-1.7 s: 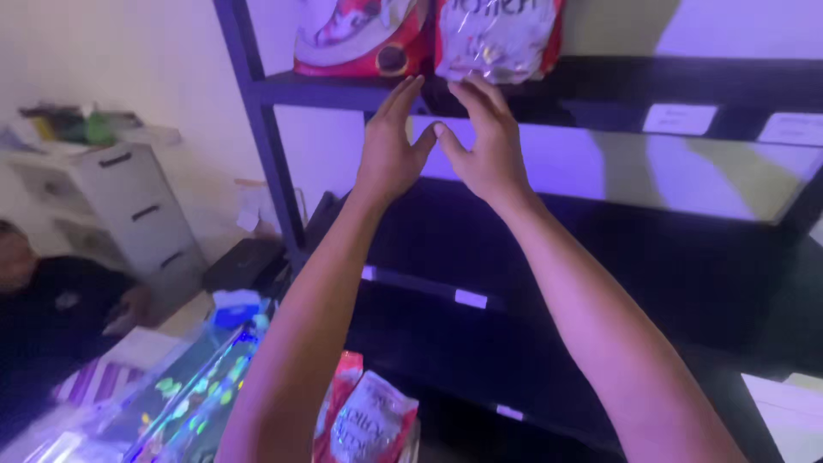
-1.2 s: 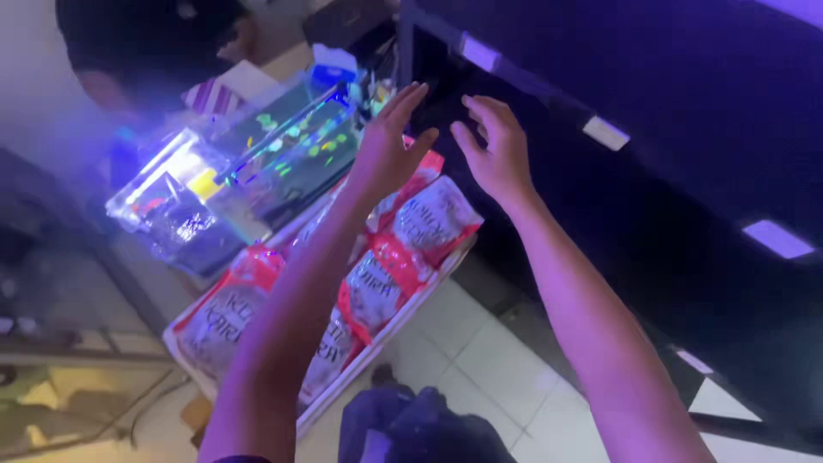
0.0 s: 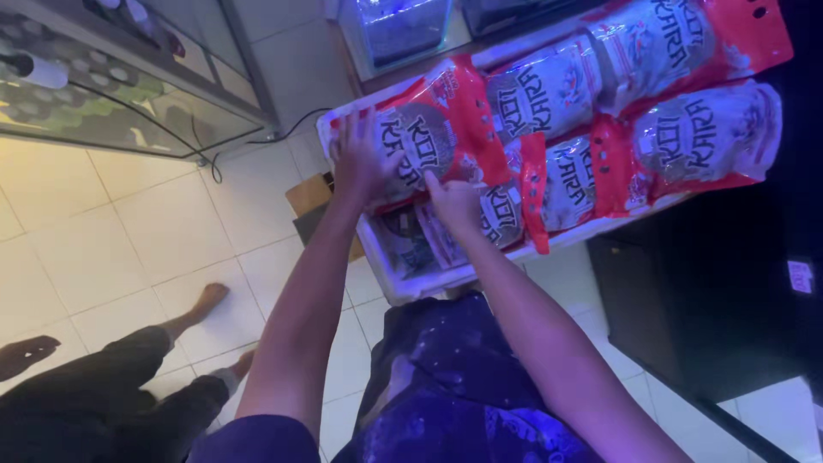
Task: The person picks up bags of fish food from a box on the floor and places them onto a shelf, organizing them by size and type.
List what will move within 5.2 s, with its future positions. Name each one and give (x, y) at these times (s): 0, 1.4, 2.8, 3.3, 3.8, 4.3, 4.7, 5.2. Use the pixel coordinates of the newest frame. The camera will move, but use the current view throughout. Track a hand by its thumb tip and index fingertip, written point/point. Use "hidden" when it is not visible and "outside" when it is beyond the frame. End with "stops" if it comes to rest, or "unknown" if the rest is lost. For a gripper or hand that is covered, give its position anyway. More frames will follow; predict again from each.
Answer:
red and white Koi Kara fish food bag: (414, 141) (459, 167) (506, 162) (588, 160) outside outside outside hidden
left hand: (404, 155)/(374, 108) (464, 202)/(455, 206) (503, 201)/(464, 158) (571, 183)/(550, 170) (764, 186)/(751, 153) outside outside unknown
right hand: (425, 174)/(437, 201) (468, 204)/(486, 176) (515, 180)/(529, 167) (579, 176)/(594, 163) (781, 181)/outside outside outside unknown

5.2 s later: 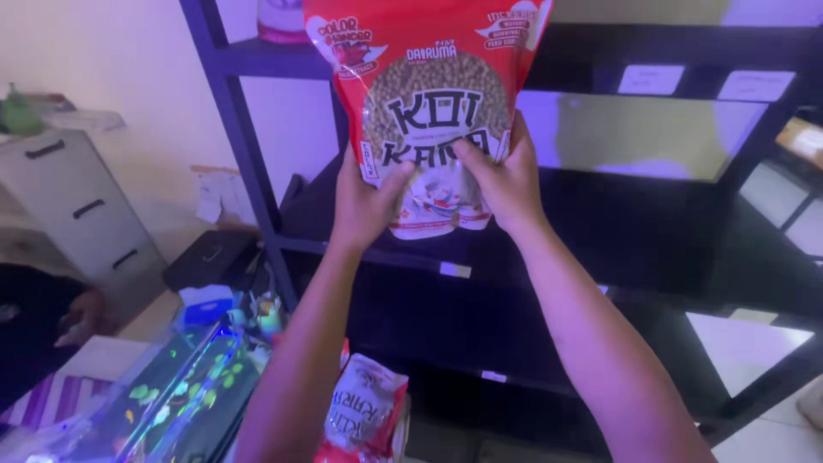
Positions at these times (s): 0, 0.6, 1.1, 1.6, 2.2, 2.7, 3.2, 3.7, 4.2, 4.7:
red and white Koi Kara fish food bag: (433, 113) outside outside outside outside outside outside outside hidden hidden
left hand: (418, 165)/(386, 131) outside outside (451, 59)/outside (455, 45)/outside (455, 37)/outside (442, 38)/outside (433, 44)/outside (362, 311)/(353, 285) (311, 404)/(304, 385)
right hand: (450, 141)/(480, 109) outside outside (464, 43)/outside (478, 42)/outside (475, 40)/outside (469, 40)/outside (493, 7)/outside (391, 287)/(385, 267) (341, 393)/(340, 378)

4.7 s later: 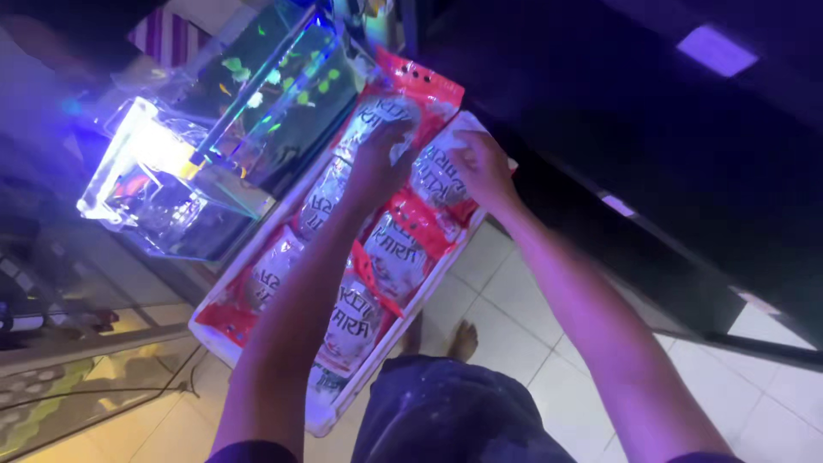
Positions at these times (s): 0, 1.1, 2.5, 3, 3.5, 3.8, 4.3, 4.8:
red and white Koi Kara fish food bag: (386, 122) (388, 110) (387, 216) (400, 222) (402, 220) (422, 217) (520, 199) outside
left hand: (416, 151)/(414, 126) (375, 142)/(346, 122) (384, 236)/(370, 233) (396, 240)/(382, 236) (409, 277)/(393, 225) (410, 263)/(393, 205) (475, 201)/(460, 165) (742, 183)/(723, 112)
right hand: (451, 149)/(456, 132) (389, 166)/(413, 152) (403, 256)/(416, 240) (413, 253)/(426, 236) (410, 265)/(430, 221) (436, 245)/(451, 229) (544, 220)/(552, 204) outside

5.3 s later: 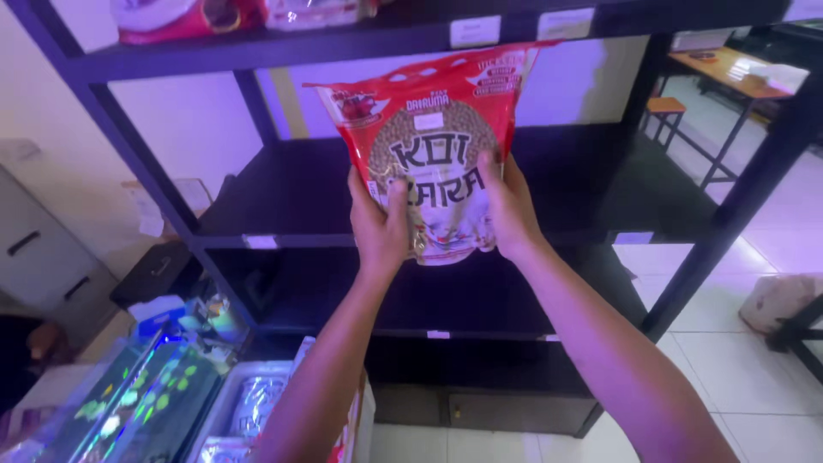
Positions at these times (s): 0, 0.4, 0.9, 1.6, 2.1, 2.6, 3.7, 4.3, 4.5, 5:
red and white Koi Kara fish food bag: (432, 165) (450, 120) outside outside outside outside outside outside outside hidden
left hand: (400, 183)/(359, 156) (421, 140)/(363, 102) outside outside outside (454, 16)/outside outside outside outside (243, 166)/(220, 130)
right hand: (472, 148)/(478, 130) (497, 99)/(492, 91) outside outside outside (470, 15)/outside outside outside outside (246, 156)/(241, 141)

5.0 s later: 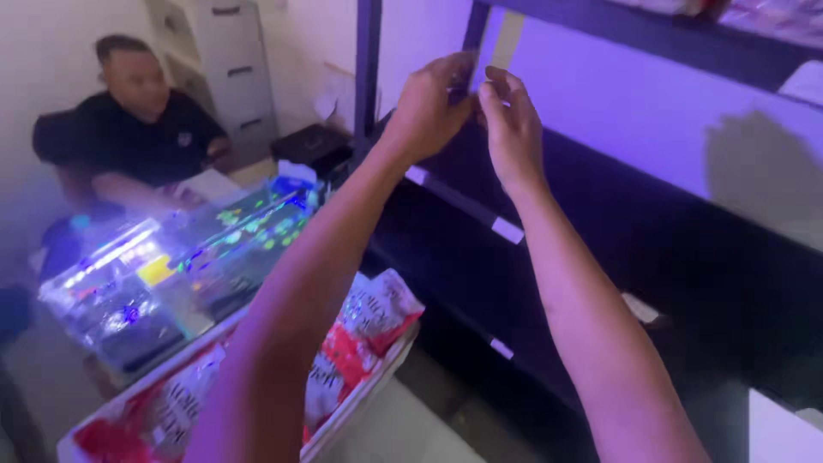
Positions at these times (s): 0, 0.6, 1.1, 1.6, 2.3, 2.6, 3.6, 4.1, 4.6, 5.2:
red and white Koi Kara fish food bag: (373, 315) (373, 315) (359, 318) (364, 319) (368, 320) (354, 321) (349, 319) (351, 282) (388, 212) (519, 148)
left hand: (472, 96)/(475, 53) (288, 297)/(285, 275) (329, 343)/(327, 324) (377, 338)/(361, 323) (361, 346)/(361, 306) (337, 326)/(328, 314) (341, 327)/(324, 328) (335, 292)/(319, 280) (366, 219)/(346, 200) (489, 158)/(462, 126)
right hand: (487, 88)/(487, 71) (302, 279)/(308, 276) (340, 308)/(351, 302) (378, 313)/(373, 291) (375, 321)/(384, 293) (361, 315)/(393, 325) (349, 300)/(371, 316) (363, 278)/(382, 278) (398, 215)/(421, 209) (536, 163)/(572, 152)

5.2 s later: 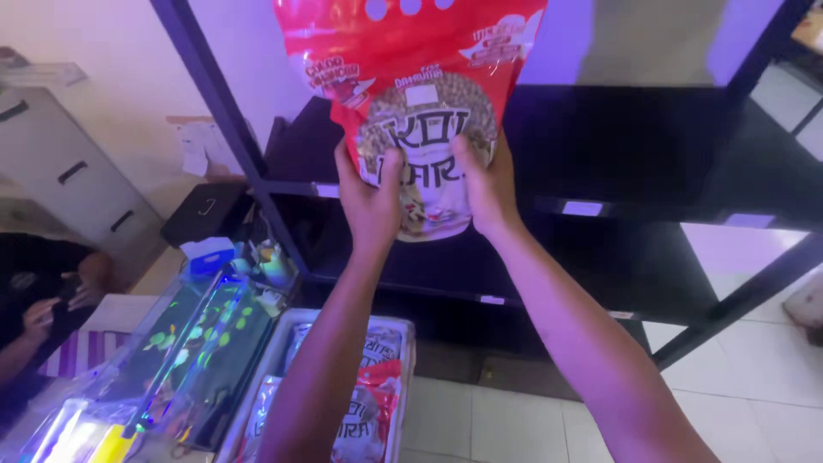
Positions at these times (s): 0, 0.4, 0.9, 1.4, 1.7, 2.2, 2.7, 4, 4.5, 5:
red and white Koi Kara fish food bag: (419, 126) outside outside outside outside outside outside outside outside outside
left hand: (399, 150)/(357, 131) (535, 7)/outside outside outside outside outside outside outside outside (426, 70)/(389, 7)
right hand: (446, 135)/(468, 107) outside outside outside outside outside outside outside outside (422, 53)/(424, 1)

